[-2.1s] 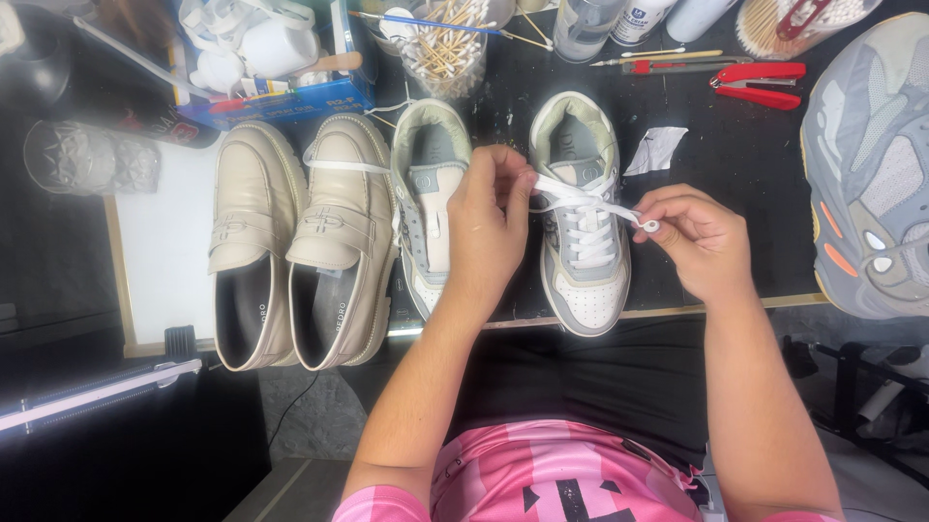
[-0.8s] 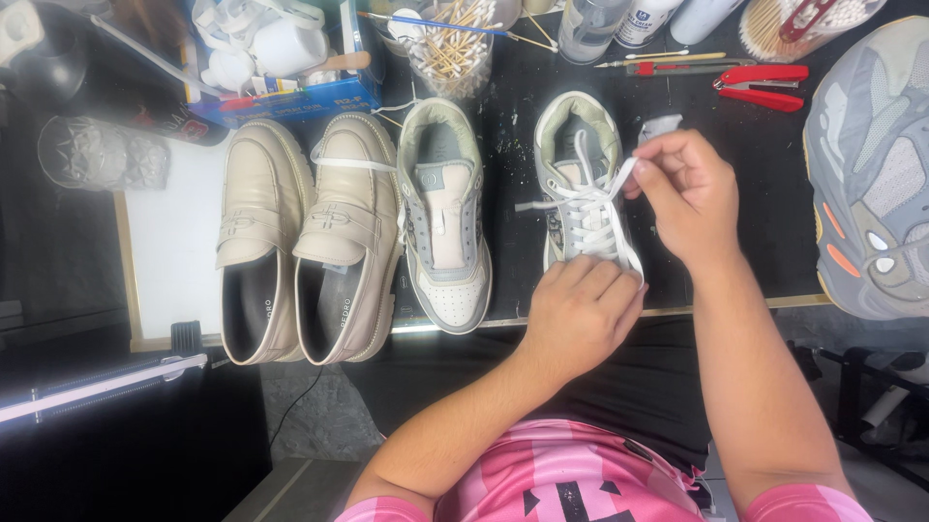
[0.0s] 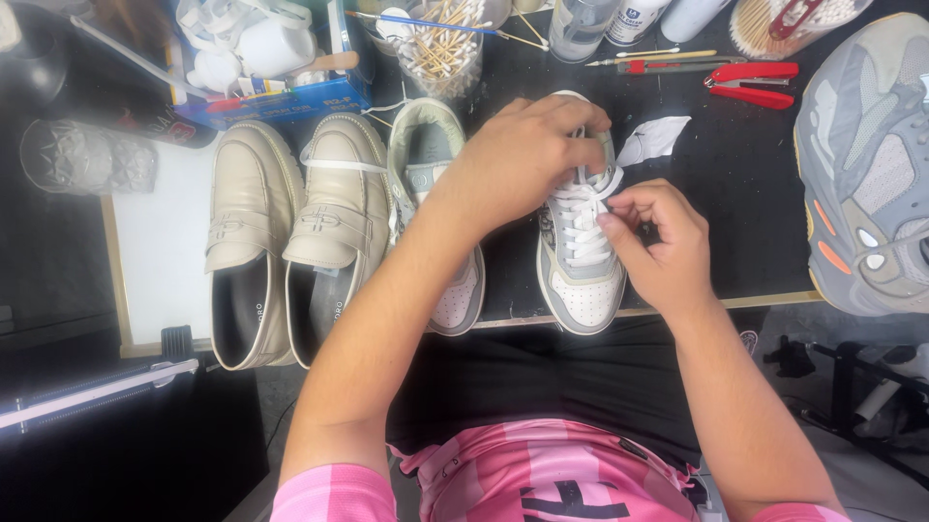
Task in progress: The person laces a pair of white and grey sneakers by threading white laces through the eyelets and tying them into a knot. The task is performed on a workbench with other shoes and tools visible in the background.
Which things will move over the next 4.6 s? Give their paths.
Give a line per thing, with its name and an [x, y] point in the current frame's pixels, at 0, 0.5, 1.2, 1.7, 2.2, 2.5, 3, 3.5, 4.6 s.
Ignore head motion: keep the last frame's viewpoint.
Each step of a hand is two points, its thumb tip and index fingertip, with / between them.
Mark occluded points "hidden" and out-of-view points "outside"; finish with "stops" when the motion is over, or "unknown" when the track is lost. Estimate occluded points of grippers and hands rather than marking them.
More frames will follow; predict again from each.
white shoelace: [585, 207] [584, 207] [574, 196] [583, 194] [584, 192] [584, 190] [590, 187] [613, 171] [586, 186]
left hand: [570, 174]/[592, 167] [576, 194]/[580, 178] [424, 20]/[410, 9] [578, 188]/[573, 174] [575, 184]/[560, 176] [572, 170]/[563, 193] [571, 42]/[582, 72] [613, 129]/[615, 148] [534, 118]/[553, 94]
right hand: [601, 219]/[616, 206] [592, 218]/[608, 183] [586, 205]/[601, 193] [593, 201]/[600, 176] [596, 186]/[606, 176] [613, 176]/[631, 160] [665, 122]/[672, 101] [729, 97]/[756, 73] [579, 149]/[576, 137]

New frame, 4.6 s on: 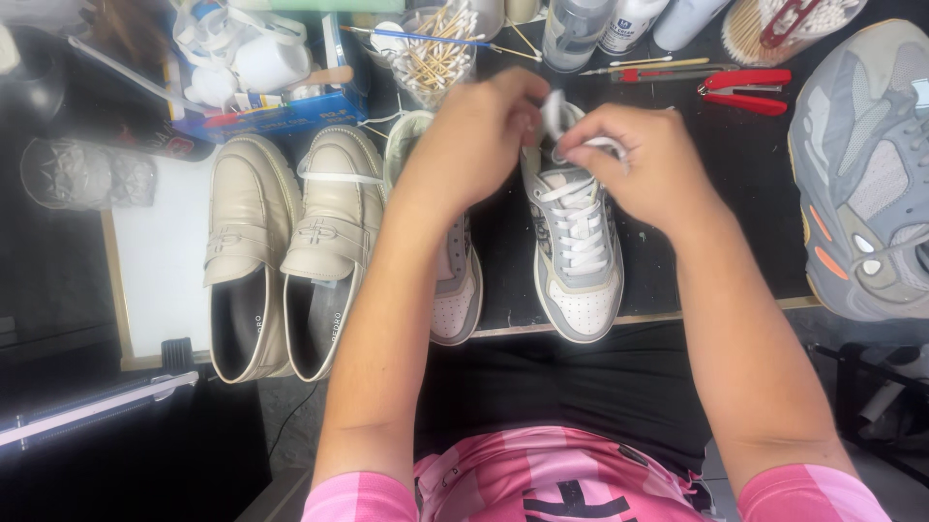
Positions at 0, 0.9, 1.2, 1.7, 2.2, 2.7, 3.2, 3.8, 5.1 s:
white and grey sneaker: [575, 223] [575, 223] [575, 217] [570, 218] [564, 219] [574, 217] [611, 198] [705, 191] [620, 214]
white and grey sneaker: [443, 238] [443, 238] [443, 238] [443, 238] [443, 238] [443, 238] [443, 238] [462, 195] [524, 177]
white shoelace: [578, 196] [576, 184] [572, 203] [573, 213] [568, 214] [683, 175] stops
white shoelace: [357, 180] [357, 180] [357, 180] [357, 180] [357, 180] [357, 180] [357, 180] [357, 180] [355, 254]
left hand: [529, 125]/[547, 101] [527, 150]/[549, 112] [552, 155]/[558, 132] [574, 148]/[578, 146] [553, 165]/[553, 152] [545, 141]/[536, 127] [494, 199]/[487, 175] [502, 262]/[415, 194] [471, 271]/[469, 257]
right hand: [574, 155]/[571, 143] [602, 148]/[593, 133] [580, 155]/[573, 145] [591, 187]/[583, 160] [578, 188]/[575, 159] [548, 277]/[624, 188] [586, 270]/[668, 180] [684, 270]/[786, 180] [513, 258]/[511, 211]

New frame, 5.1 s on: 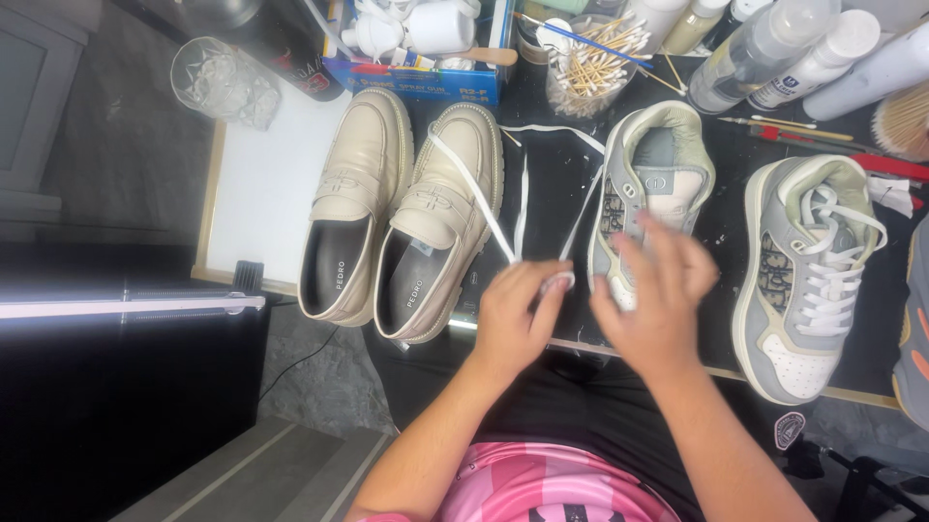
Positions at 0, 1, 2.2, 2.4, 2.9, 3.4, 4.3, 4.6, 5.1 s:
white and grey sneaker: [647, 203] [620, 218] stops
white shoelace: [520, 239] [594, 262] [537, 218] [568, 194] [647, 153] [585, 150] [575, 152] [573, 148] [592, 144]
left hand: [565, 281]/[567, 267] [428, 169]/[388, 155] [495, 37]/[486, 24] [531, 90]/[524, 67] [561, 254]/[558, 237] [598, 281]/[590, 274] [606, 274]/[627, 243] [608, 266]/[612, 248] [618, 270]/[609, 244]
right hand: [601, 277]/[624, 232] [806, 286]/[751, 277] [592, 255]/[569, 257] [653, 235]/[630, 229] [779, 263]/[779, 226] [641, 270]/[641, 256] [628, 267]/[627, 260] [623, 271]/[626, 250] [707, 240]/[713, 240]

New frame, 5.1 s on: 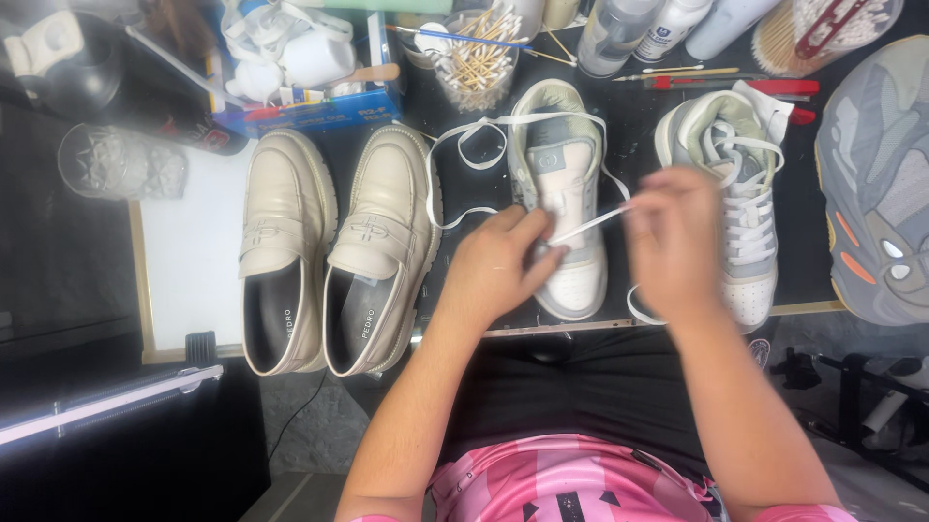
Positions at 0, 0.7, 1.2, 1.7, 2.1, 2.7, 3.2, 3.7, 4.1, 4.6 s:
white and grey sneaker: [559, 199] [556, 200] [554, 199] [553, 195] [556, 200] [559, 195] [557, 198] [555, 203] [540, 202] [550, 202]
white shoelace: [496, 138] [510, 132] [505, 132] [494, 133] [496, 137] [498, 131] [498, 134] [482, 143] [469, 138] [486, 136]
left hand: [562, 254]/[547, 230] [542, 230]/[556, 228] [563, 263]/[562, 235] [580, 257]/[581, 222] [587, 261]/[576, 210] [586, 248]/[589, 229] [582, 246]/[575, 236] [450, 286]/[452, 280] [501, 254]/[503, 252] [531, 212]/[540, 180]
right hand: [642, 209]/[647, 207] [647, 291]/[647, 272] [612, 269]/[609, 261] [607, 255]/[605, 242] [607, 248]/[611, 239] [612, 242]/[619, 232] [594, 270]/[600, 219] [557, 282]/[569, 210] [537, 307]/[547, 226] [561, 228]/[566, 215]

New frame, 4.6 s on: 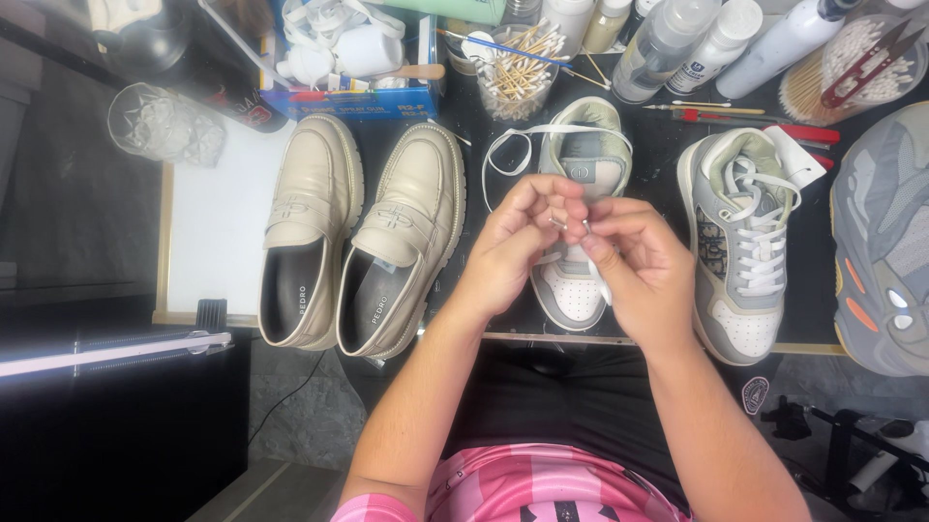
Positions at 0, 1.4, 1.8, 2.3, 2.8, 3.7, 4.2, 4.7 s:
white shoelace: [528, 145] [562, 212] [565, 195] [588, 225] [609, 172] [592, 173] [589, 169] [618, 194]
left hand: [563, 222]/[575, 193] [538, 176]/[509, 156] [548, 128]/[515, 111] [586, 199]/[593, 190] [590, 252]/[605, 239] [602, 222]/[608, 210] [591, 201]/[600, 180] [593, 271]/[595, 210]
right hand: [588, 241]/[595, 229] [583, 283]/[562, 286] [573, 267]/[571, 257] [594, 259]/[593, 253] [615, 168]/[601, 173] [630, 176]/[584, 195] [590, 228]/[578, 229] [627, 195]/[617, 198]

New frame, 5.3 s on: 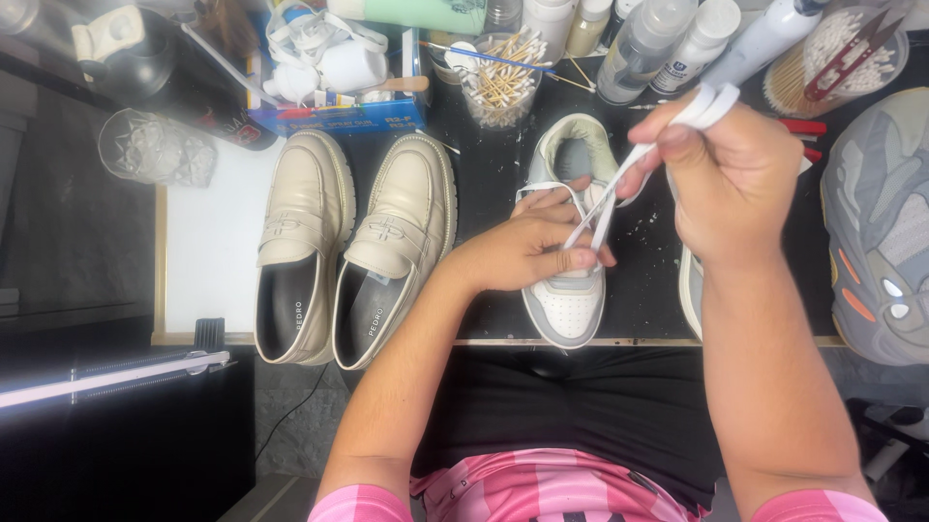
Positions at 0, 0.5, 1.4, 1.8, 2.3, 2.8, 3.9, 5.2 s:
white and grey sneaker: [568, 231] [565, 222] [546, 216] [547, 209] [546, 207] [548, 206] [544, 216] [552, 212]
white shoelace: [624, 177] [606, 197] [570, 183] [584, 211] [581, 230] [574, 229] [583, 199] [618, 155]
left hand: [592, 266]/[606, 262] [601, 256]/[610, 242] [562, 215]/[571, 211] [515, 290]/[515, 273] [538, 258]/[527, 251] [542, 246]/[525, 236] [548, 253]/[529, 248] [602, 237]/[578, 185]
right hand: [661, 131]/[641, 147] [623, 180]/[589, 180] [561, 244]/[553, 221] [547, 257]/[536, 225] [560, 252]/[547, 240] [553, 261]/[539, 221] [641, 93]/[633, 85] [670, 132]/[680, 87]

